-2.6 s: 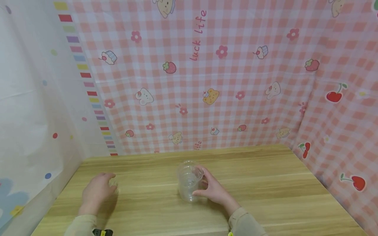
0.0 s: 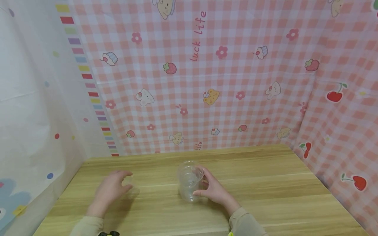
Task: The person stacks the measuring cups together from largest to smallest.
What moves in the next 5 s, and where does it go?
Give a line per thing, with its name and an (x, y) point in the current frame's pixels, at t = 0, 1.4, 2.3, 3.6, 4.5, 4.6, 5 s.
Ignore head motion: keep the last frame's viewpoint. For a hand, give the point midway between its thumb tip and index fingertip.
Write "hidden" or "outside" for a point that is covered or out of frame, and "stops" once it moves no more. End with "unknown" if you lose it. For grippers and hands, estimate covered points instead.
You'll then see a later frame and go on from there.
small clear plastic measuring cup: (127, 184) (141, 183) (148, 182) (157, 174) (163, 167) (164, 166) (167, 164)
left hand: (134, 178) (147, 177) (154, 176) (161, 168) (165, 161) (166, 160) (169, 158)

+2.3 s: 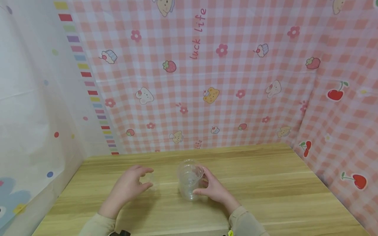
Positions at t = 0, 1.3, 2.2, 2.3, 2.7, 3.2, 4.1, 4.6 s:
small clear plastic measuring cup: (148, 181) (157, 173) (163, 166) (164, 165) (167, 163) (173, 162) (181, 164) (186, 167)
left hand: (154, 175) (161, 166) (165, 159) (166, 159) (169, 157) (174, 156) (184, 159) (187, 162)

